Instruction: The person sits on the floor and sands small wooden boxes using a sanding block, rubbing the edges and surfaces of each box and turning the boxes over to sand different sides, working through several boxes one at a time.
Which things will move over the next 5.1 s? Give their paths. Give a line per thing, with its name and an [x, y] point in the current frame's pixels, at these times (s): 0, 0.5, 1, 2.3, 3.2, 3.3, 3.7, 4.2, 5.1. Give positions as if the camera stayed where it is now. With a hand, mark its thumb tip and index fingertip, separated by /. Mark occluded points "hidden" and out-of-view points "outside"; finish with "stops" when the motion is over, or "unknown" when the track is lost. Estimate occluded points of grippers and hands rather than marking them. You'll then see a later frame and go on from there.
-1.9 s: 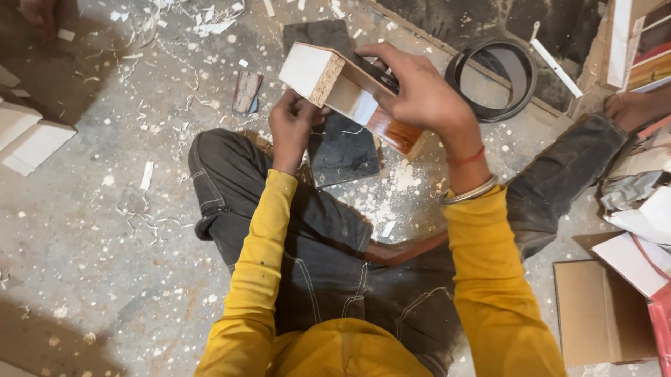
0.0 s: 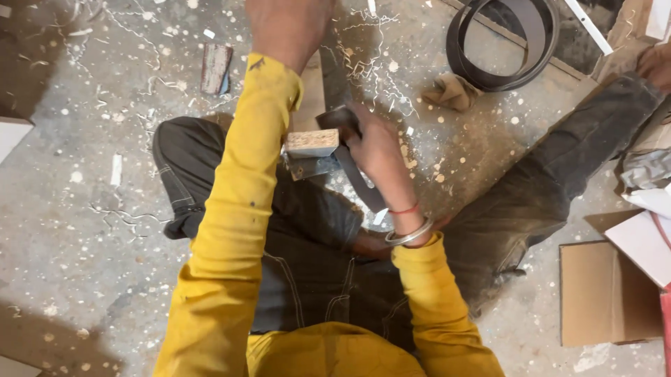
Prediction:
white-edged wooden box with brown woodgrain inner wall: hidden [305, 109] [310, 109] [325, 128] [327, 128] [328, 129] [327, 125] [329, 132] [311, 124]
flat dark slotted metal blade (sanding tool): [352, 157] [350, 159] [346, 140] [346, 115] [353, 117] [355, 122] [362, 140] [355, 128] [370, 108]
right hand: [348, 132]/[351, 102] [341, 133]/[346, 105] [339, 113]/[345, 86] [330, 72]/[332, 60] [337, 70]/[347, 54] [337, 74]/[342, 63] [351, 115]/[357, 98] [339, 75]/[344, 65] [351, 86]/[376, 58]

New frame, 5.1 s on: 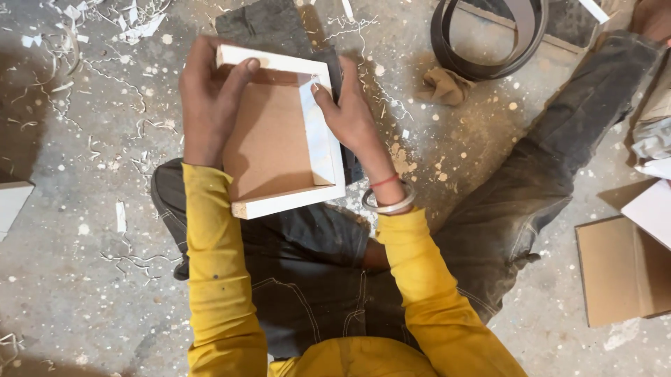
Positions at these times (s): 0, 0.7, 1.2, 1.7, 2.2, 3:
white-edged wooden box with brown woodgrain inner wall: [278, 131] [307, 156] [305, 152] [297, 147] [301, 139] [272, 128]
flat dark slotted metal blade (sanding tool): [338, 105] [360, 136] [357, 134] [366, 159] [372, 186] [342, 179]
left hand: [252, 61]/[233, 56] [334, 107]/[339, 85] [316, 103]/[314, 95] [228, 169]/[203, 154] [319, 213]/[312, 193] [296, 202]/[285, 189]
right hand: [313, 85]/[335, 52] [334, 152]/[377, 95] [329, 144]/[374, 100] [344, 149]/[380, 109] [355, 200]/[382, 140] [303, 198]/[331, 119]

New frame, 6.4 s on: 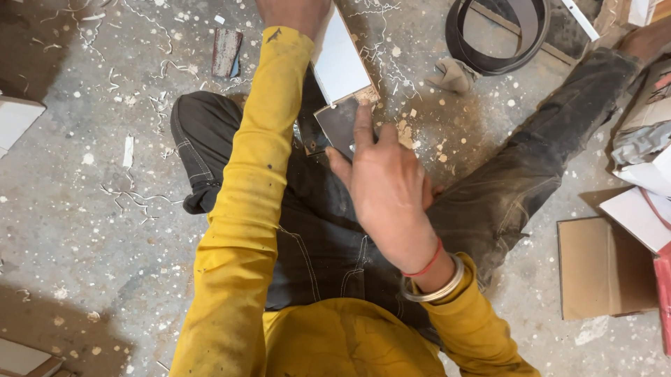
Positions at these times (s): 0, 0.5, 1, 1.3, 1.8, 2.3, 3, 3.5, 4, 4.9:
white-edged wooden box with brown woodgrain inner wall: hidden hidden [347, 65] [328, 41] [328, 44] [327, 46] [339, 54] [336, 62] [331, 55] [339, 41]
flat dark slotted metal blade (sanding tool): [344, 131] [356, 159] [393, 121] [385, 120] [388, 115] [384, 117] [396, 124] [409, 109] [402, 118] [398, 100]
right hand: [334, 154]/[368, 104] [340, 169]/[379, 126] [352, 121]/[404, 93] [345, 120]/[390, 88] [347, 120]/[391, 83] [342, 119]/[404, 79] [399, 74]/[418, 74] [388, 94]/[413, 83] [380, 108]/[407, 85] [376, 97]/[408, 65]

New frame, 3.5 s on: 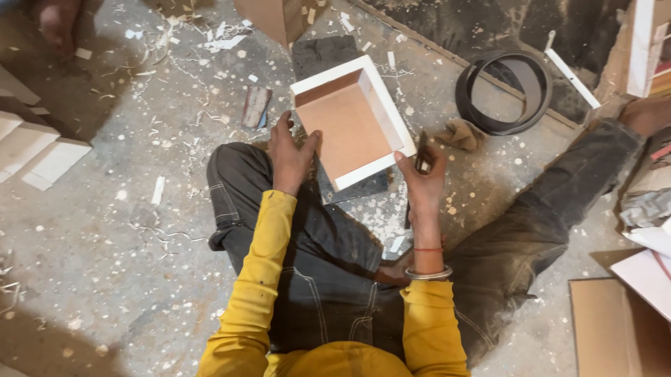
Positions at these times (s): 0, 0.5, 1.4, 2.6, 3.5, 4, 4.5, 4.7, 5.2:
white-edged wooden box with brown woodgrain inner wall: [351, 123] [348, 120] [355, 108] [365, 127] [365, 131] [392, 139] [391, 139] [389, 138] [391, 133]
flat dark slotted metal blade (sanding tool): [418, 168] [411, 177] [408, 160] [413, 141] [416, 156] [451, 165] [465, 158] stops
left hand: [316, 135]/[288, 113] [358, 186]/[355, 163] [343, 166]/[357, 149] [367, 61]/[362, 64] [366, 30]/[394, 16] [380, 40]/[422, 29] [406, 79]/[415, 37] [398, 75]/[412, 34] [385, 72]/[391, 39]
right hand: [399, 154]/[422, 144] [390, 167]/[416, 146] [387, 157]/[418, 129] [398, 133]/[412, 115] [403, 148]/[419, 122] [433, 156]/[457, 128] [437, 155]/[473, 127] [436, 155]/[472, 127] [441, 152]/[479, 128]

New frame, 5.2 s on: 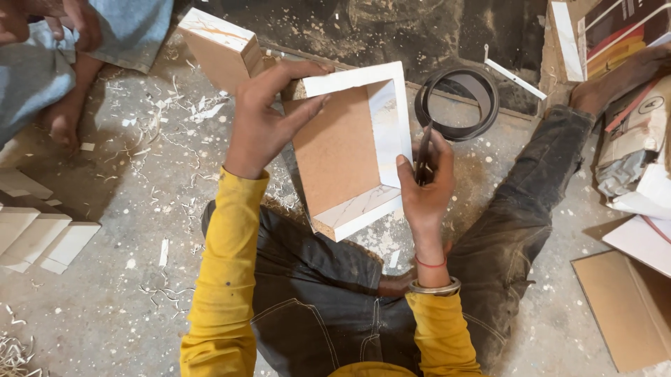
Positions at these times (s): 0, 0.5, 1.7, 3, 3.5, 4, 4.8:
white-edged wooden box with brown woodgrain inner wall: [349, 149] [361, 140] [381, 154] [315, 150] [207, 129] [181, 117] outside
flat dark slotted metal blade (sanding tool): [424, 157] [424, 167] [446, 168] [381, 159] [358, 173] [357, 180] [355, 185]
wooden box with gold-veined white marble sides: [222, 50] [222, 50] [222, 50] [222, 50] [222, 50] [222, 50] [274, 39]
left hand: [327, 98]/[323, 71] [322, 102]/[321, 75] [322, 98]/[327, 62] [319, 209]/[315, 192] [234, 175]/[219, 166] [217, 149]/[195, 136] [240, 61]/[241, 36]
right hand: [401, 157]/[428, 130] [405, 161]/[442, 137] [426, 161]/[463, 135] [364, 162]/[382, 145] [353, 174]/[370, 149] [346, 186]/[360, 153] [347, 194]/[363, 162]

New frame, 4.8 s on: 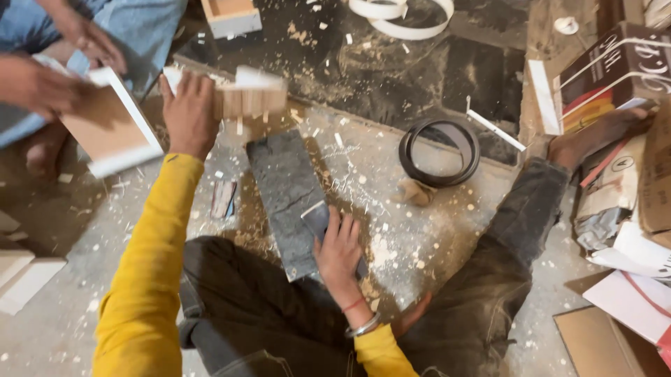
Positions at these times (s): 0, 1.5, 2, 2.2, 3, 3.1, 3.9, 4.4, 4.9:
flat dark slotted metal blade (sanding tool): [326, 232] [342, 219] [343, 215] [353, 210] [387, 185] [365, 183] [366, 178] [407, 369] [381, 293]
wooden box with gold-veined white marble sides: [231, 94] [309, 217] [316, 208] [315, 208] [339, 215] [331, 216] [324, 215] [332, 217] [333, 213]
left hand: [211, 104]/[213, 81] [4, 187]/[25, 108] [310, 276]/[314, 242] [307, 261]/[306, 243] [317, 211]/[322, 193] [313, 215]/[315, 191] [313, 169]/[313, 147] [306, 165]/[313, 167] [289, 152]/[320, 156]
right hand: [318, 241]/[335, 209] [333, 229]/[355, 195] [339, 228]/[357, 191] [345, 215]/[360, 188] [365, 178]/[369, 159] [349, 176]/[354, 154] [341, 179]/[347, 149] [399, 376]/[395, 350] [374, 324]/[389, 277]

